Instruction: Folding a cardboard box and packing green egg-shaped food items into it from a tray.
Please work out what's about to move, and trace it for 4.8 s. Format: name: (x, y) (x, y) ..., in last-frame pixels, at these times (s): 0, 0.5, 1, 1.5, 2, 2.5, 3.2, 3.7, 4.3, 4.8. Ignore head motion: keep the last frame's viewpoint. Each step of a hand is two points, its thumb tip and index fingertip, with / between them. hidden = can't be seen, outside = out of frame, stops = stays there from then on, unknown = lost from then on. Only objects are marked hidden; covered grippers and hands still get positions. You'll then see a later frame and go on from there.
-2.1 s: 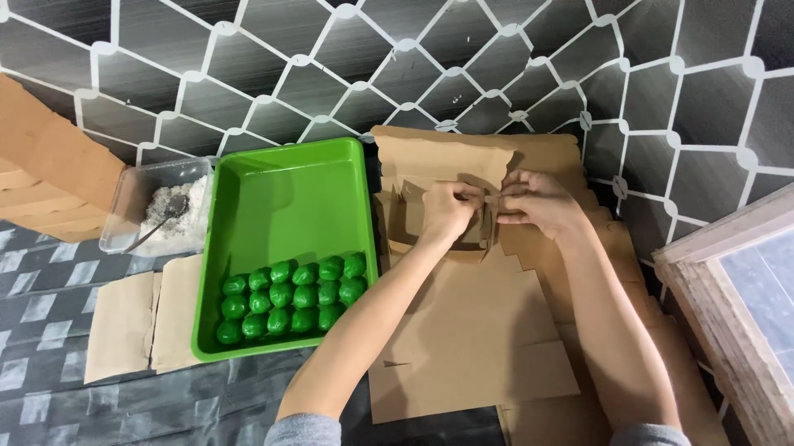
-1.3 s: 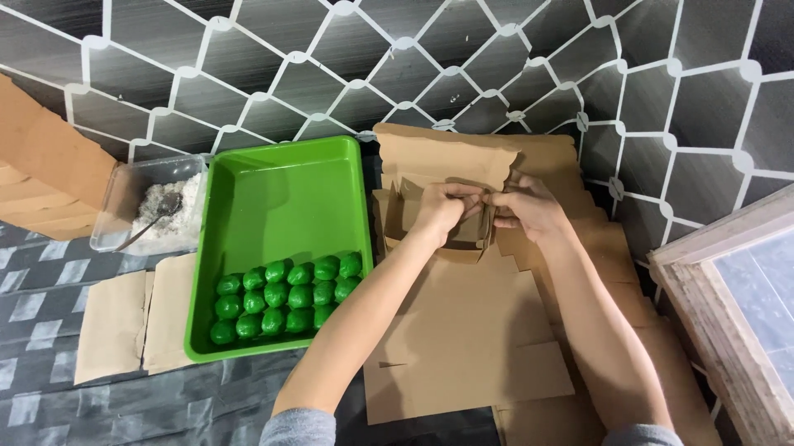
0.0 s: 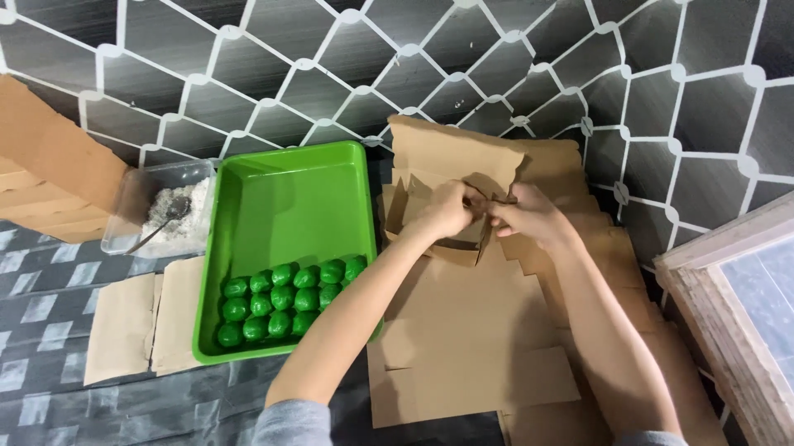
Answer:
brown cardboard box with lid: (444, 193) (466, 197) (466, 190) (471, 186) (468, 184) (474, 188) (463, 188) (473, 193) stops
left hand: (484, 211)/(487, 207) (399, 206)/(390, 199) (395, 208)/(406, 204) (405, 189)/(402, 178) (409, 189)/(401, 181) (417, 194)/(410, 184) (415, 208)/(411, 193) (403, 205)/(403, 179) (407, 200)/(413, 179) (430, 146)/(420, 171)
right hand: (472, 205)/(491, 210) (508, 190)/(530, 153) (419, 250)/(416, 202) (423, 259)/(407, 222) (437, 269)/(405, 223) (440, 265)/(410, 226) (423, 211)/(410, 202) (426, 218)/(422, 215) (420, 199)/(421, 182) (429, 213)/(433, 214)

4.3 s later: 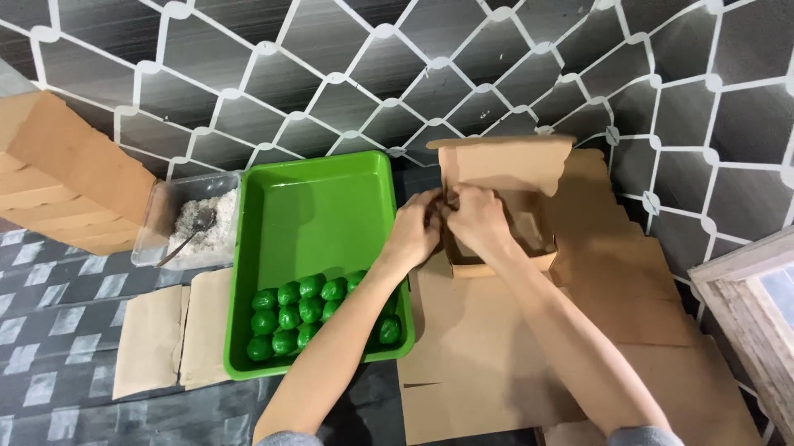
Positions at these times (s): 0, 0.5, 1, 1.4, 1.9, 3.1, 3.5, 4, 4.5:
left hand: (438, 214)/(443, 192) (464, 160)/(452, 184) (453, 167)/(440, 180) (441, 218)/(438, 217) (438, 221)/(431, 209) (443, 223)/(439, 216) (442, 227)/(438, 216) (435, 225)/(438, 216) (435, 220)/(441, 216)
right hand: (449, 212)/(449, 195) (460, 226)/(463, 227) (451, 218)/(462, 240) (457, 225)/(458, 221) (458, 220)/(455, 213) (448, 214)/(447, 210) (447, 221)/(445, 218) (445, 225)/(443, 226) (457, 224)/(449, 226)

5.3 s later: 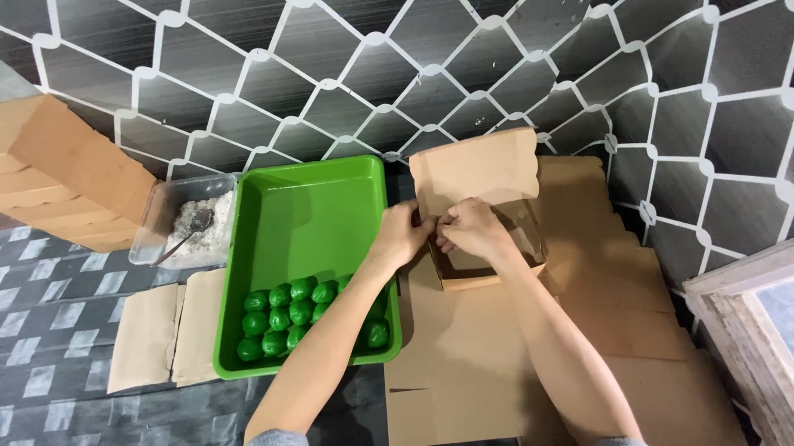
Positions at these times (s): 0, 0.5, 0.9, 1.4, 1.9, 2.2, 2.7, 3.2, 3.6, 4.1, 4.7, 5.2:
left hand: (431, 222)/(423, 226) (433, 227)/(426, 226) (434, 231)/(432, 205) (421, 229)/(415, 193) (417, 224)/(412, 190) (428, 214)/(412, 187) (411, 188)/(411, 189) (415, 191)/(417, 191) (409, 186)/(418, 185) (411, 187)/(420, 188) (422, 191)/(428, 193) (426, 193)/(428, 189)
right hand: (439, 230)/(441, 225) (450, 234)/(444, 222) (466, 214)/(457, 216) (516, 200)/(528, 174) (499, 217)/(505, 196) (510, 196)/(535, 163) (423, 211)/(412, 158) (425, 184)/(427, 175) (432, 194)/(424, 185) (432, 198)/(430, 186) (448, 192)/(433, 180) (443, 193)/(433, 183)

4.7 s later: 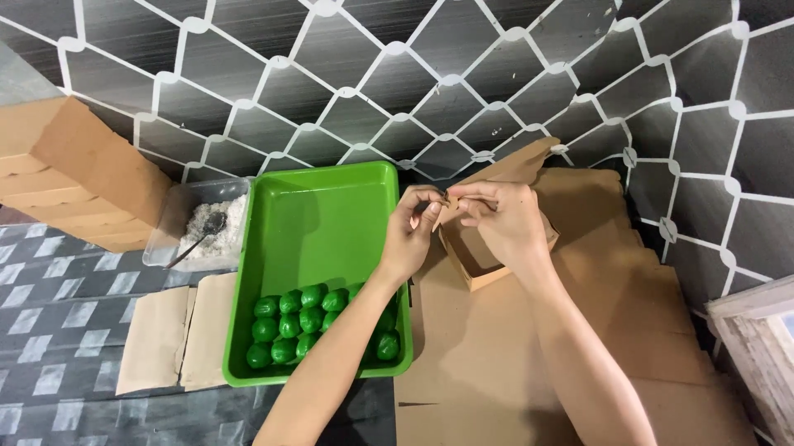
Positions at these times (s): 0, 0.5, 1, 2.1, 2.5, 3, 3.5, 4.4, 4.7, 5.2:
brown cardboard box with lid: (496, 217) (498, 216) (497, 216) (506, 221) (507, 228) (491, 238) (486, 242) (484, 249) (481, 252) (490, 247)
left hand: (439, 200)/(444, 202) (442, 203)/(444, 199) (444, 204)/(444, 198) (446, 206)/(443, 198) (442, 203)/(440, 200) (436, 199)/(437, 193) (443, 203)/(442, 196) (433, 205)/(434, 184) (433, 212)/(447, 194) (438, 209)/(431, 182)
right hand: (466, 202)/(450, 190) (459, 203)/(450, 192) (454, 203)/(444, 192) (455, 201)/(446, 193) (449, 204)/(448, 200) (478, 191)/(460, 183) (468, 198)/(451, 190) (473, 210)/(449, 195) (516, 223)/(492, 172) (563, 196)/(552, 182)

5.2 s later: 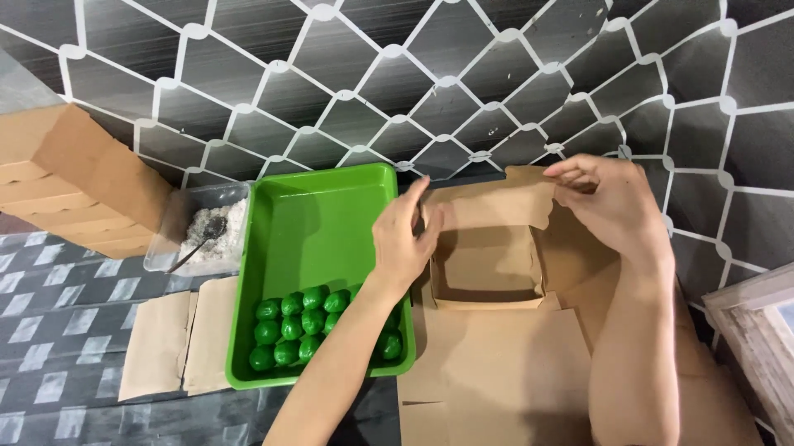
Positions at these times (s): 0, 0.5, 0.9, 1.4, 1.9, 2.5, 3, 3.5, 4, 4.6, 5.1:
brown cardboard box with lid: (488, 244) (481, 245) (473, 241) (469, 236) (463, 232) (462, 232) (462, 228) (468, 231) (481, 227) (471, 229) (471, 226)
left hand: (436, 207)/(428, 181) (523, 226)/(541, 188) (552, 200)/(543, 192) (517, 194)/(511, 191) (517, 190)/(519, 185) (520, 197)/(519, 197) (506, 191)/(511, 202) (526, 206)/(526, 197) (443, 210)/(445, 178) (421, 203)/(433, 183) (455, 224)/(414, 174)
right hand: (557, 192)/(546, 179) (572, 196)/(539, 184) (562, 195)/(537, 183) (545, 190)/(533, 182) (533, 194)/(526, 192) (540, 197)/(527, 193) (528, 202)/(521, 193) (526, 190)/(533, 175) (531, 192)/(515, 176) (527, 196)/(514, 178) (512, 198)/(522, 145)

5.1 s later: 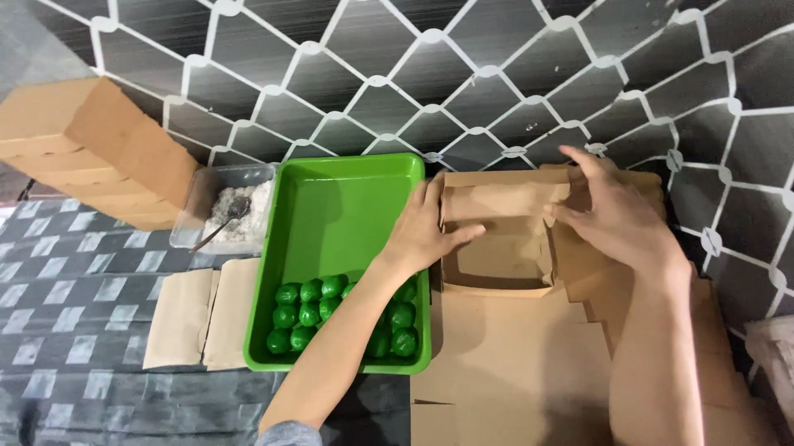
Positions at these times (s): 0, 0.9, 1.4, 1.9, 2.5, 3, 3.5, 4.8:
beige paper liner sheet: (179, 318) (179, 318) (177, 319) (416, 250) (505, 251) (494, 256) (499, 248) (499, 255)
left hand: (483, 229)/(443, 172) (213, 321)/(195, 299) (206, 337)/(209, 337) (389, 333)/(400, 302) (423, 231)/(430, 222) (441, 248)/(457, 242) (426, 249)/(447, 246) (431, 249)/(447, 247)
right hand: (547, 209)/(564, 151) (582, 239)/(592, 170) (590, 245)/(600, 176) (553, 264)/(521, 193) (539, 221)/(523, 218) (516, 241)/(496, 239) (555, 228)/(528, 224) (514, 242)/(512, 250)

